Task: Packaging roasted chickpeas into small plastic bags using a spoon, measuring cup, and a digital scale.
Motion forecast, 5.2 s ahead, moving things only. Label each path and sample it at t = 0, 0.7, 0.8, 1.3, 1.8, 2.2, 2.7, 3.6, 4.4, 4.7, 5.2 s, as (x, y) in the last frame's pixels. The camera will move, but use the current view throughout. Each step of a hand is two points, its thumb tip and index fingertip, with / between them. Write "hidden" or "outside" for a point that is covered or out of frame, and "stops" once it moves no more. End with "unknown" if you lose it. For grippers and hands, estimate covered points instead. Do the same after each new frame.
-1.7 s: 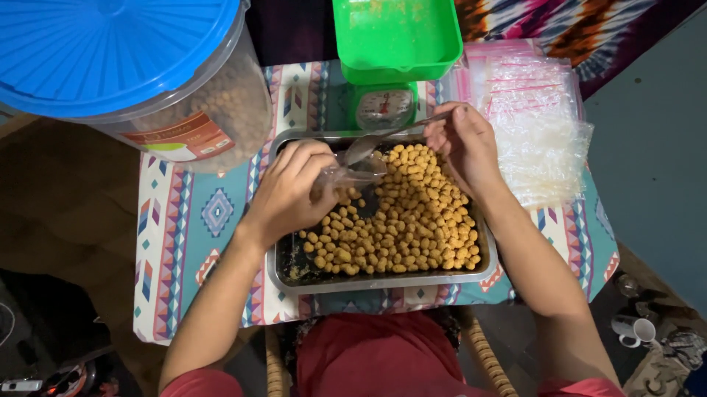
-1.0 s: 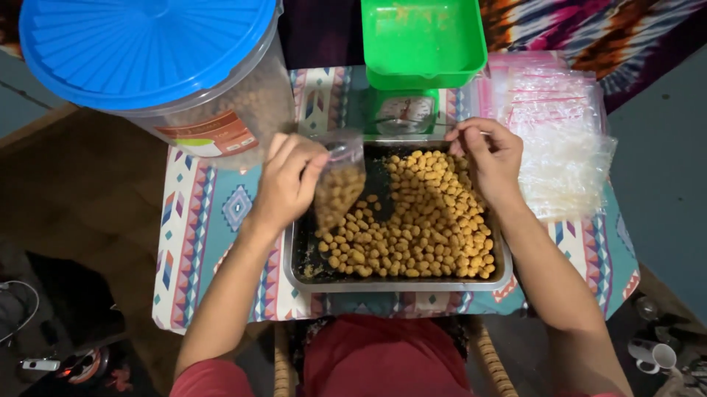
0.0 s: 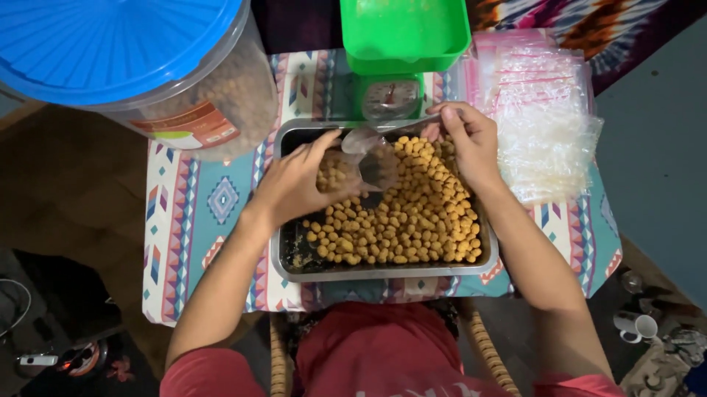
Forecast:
metal spoon: (389, 129) (395, 133) (390, 138) (392, 172) (411, 162) (431, 135) (467, 119) (470, 127) stops
small clear zip bag of chickpeas: (351, 172) (340, 160) (340, 161) (341, 160) (351, 172) (312, 149) (308, 156) (324, 167) (343, 192) (348, 162) (346, 160)
left hand: (352, 198)/(337, 134) (329, 187)/(331, 153) (328, 187)/(331, 156) (343, 191)/(327, 157) (338, 198)/(340, 159) (328, 162)/(324, 136) (303, 150)/(320, 133) (344, 171)/(342, 146) (361, 218)/(363, 195) (349, 174)/(340, 139) (322, 146)/(307, 123)
right hand: (445, 106)/(429, 111) (436, 109)/(423, 113) (427, 117)/(413, 122) (421, 121)/(411, 139) (456, 105)/(436, 120) (499, 81)/(474, 94) (515, 70)/(496, 86) (532, 69)/(538, 85) (361, 174)/(352, 174) (375, 145)/(364, 135) (380, 133)/(367, 110)

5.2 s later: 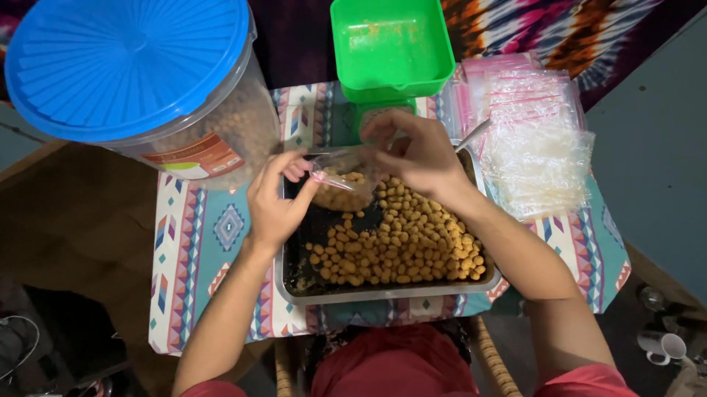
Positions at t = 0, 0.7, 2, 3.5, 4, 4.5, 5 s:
small clear zip bag of chickpeas: (344, 183) (341, 189) (342, 200) (339, 195) (339, 196) (346, 202) (343, 200)
left hand: (321, 172)/(306, 150) (318, 175)/(320, 172) (309, 177)/(311, 175) (296, 180)/(307, 180) (299, 176)/(303, 168) (308, 193)/(314, 193) (302, 192)/(310, 192)
right hand: (375, 157)/(361, 136) (365, 186)/(367, 174) (359, 182)/(342, 181) (365, 183)/(361, 184) (366, 175)/(361, 177) (365, 170)/(361, 171) (358, 188)/(372, 184)

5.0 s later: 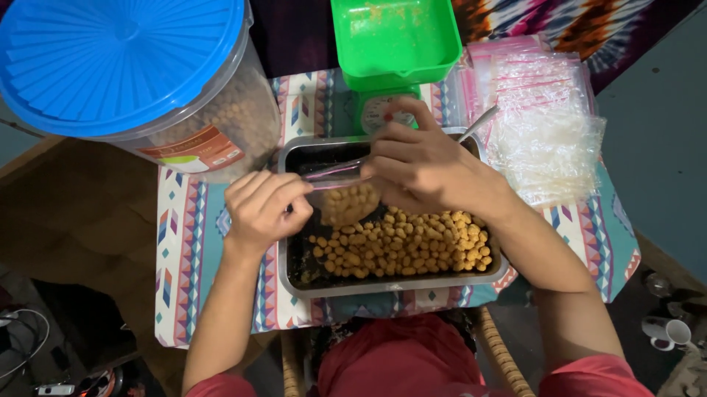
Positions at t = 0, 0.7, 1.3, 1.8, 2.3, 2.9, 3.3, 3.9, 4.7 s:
left hand: (304, 187)/(312, 187) (292, 173)/(306, 175) (296, 164)/(303, 165) (295, 174)/(304, 178) (316, 176)/(315, 179) (312, 185)/(301, 189) (313, 186)/(292, 191) (303, 172)/(292, 170) (338, 205)/(307, 147)
right hand: (361, 183)/(376, 178) (374, 171)/(380, 171) (375, 166)/(384, 162) (375, 168)/(382, 166) (377, 182)/(386, 179) (367, 187)/(381, 182) (362, 191)/(369, 187) (361, 169)/(369, 162) (358, 173)/(360, 170)

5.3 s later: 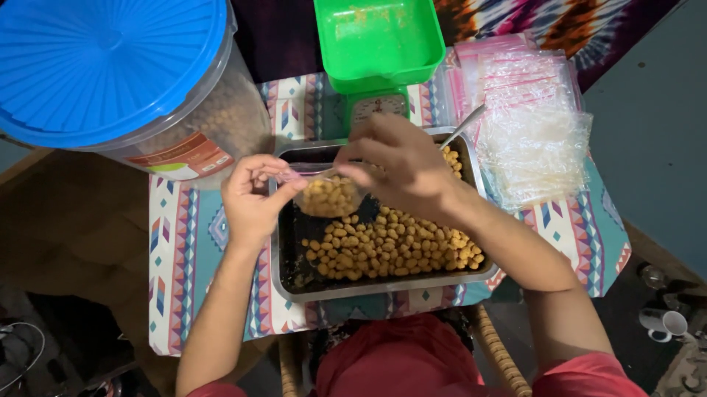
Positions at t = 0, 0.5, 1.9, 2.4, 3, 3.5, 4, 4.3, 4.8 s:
small clear zip bag of chickpeas: (329, 192) (324, 216) (329, 213) (329, 218) (329, 217) (328, 215) (326, 199) (326, 198) (335, 186)
left hand: (308, 180)/(283, 161) (327, 193)/(308, 179) (337, 205)/(331, 200) (330, 201)/(328, 197) (329, 202)/(324, 201) (328, 199)/(323, 197) (307, 176)/(303, 169) (299, 172)/(295, 169) (284, 167)/(271, 160)
right hand: (336, 170)/(338, 165) (323, 196)/(316, 196) (338, 213)/(330, 208) (347, 204)/(325, 208) (337, 201)/(323, 201) (336, 197)/(329, 199) (360, 177)/(367, 167) (362, 176)/(375, 168) (370, 177)/(377, 169)

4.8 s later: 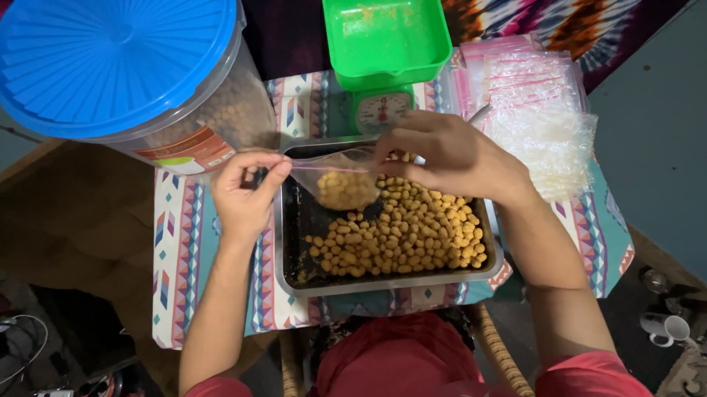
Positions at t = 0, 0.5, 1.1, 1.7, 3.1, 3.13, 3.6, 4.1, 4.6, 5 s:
small clear zip bag of chickpeas: (340, 182) (352, 187) (347, 180) (331, 191) (331, 187) (331, 188) (338, 201) (342, 206) (338, 212) (339, 214)
left hand: (289, 163)/(277, 155) (312, 174)/(298, 155) (299, 171)/(289, 168) (333, 195)/(320, 171) (319, 169)/(302, 148) (321, 171)/(305, 153) (359, 177)/(359, 169) (371, 169)/(367, 168) (360, 181)/(344, 194) (358, 193)/(344, 201)
right hand: (376, 173)/(382, 165) (381, 173)/(378, 169) (376, 157)/(375, 147) (373, 192)/(372, 181) (365, 158)/(364, 147) (367, 156)/(365, 146) (369, 169)/(370, 158) (367, 171)/(370, 164) (365, 182)/(367, 178) (367, 186)/(367, 185)

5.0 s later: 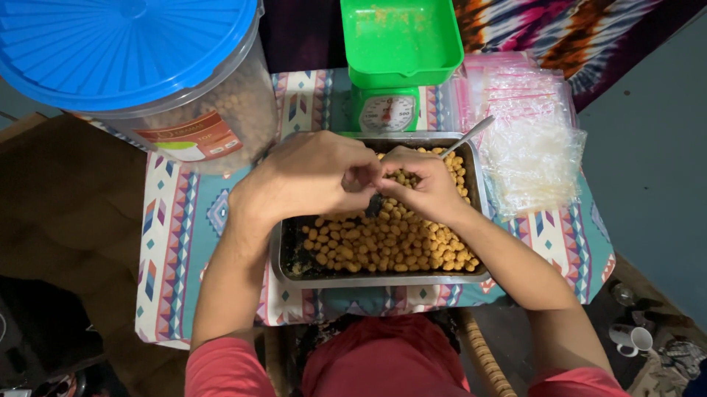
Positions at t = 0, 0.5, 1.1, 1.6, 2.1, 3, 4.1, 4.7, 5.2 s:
left hand: (370, 185)/(355, 193) (373, 187)/(362, 191) (380, 191)/(366, 184) (379, 178)/(365, 185) (377, 178)/(366, 181) (377, 182)/(352, 192) (374, 165)/(360, 166) (378, 169)/(362, 172) (382, 172)/(372, 170)
right hand: (374, 181)/(374, 180) (374, 183)/(378, 181) (373, 180)/(378, 178) (375, 180)/(380, 175) (376, 177)/(381, 173) (371, 179)/(367, 179) (373, 177)/(375, 174) (374, 177)/(376, 173) (379, 171)/(379, 166)

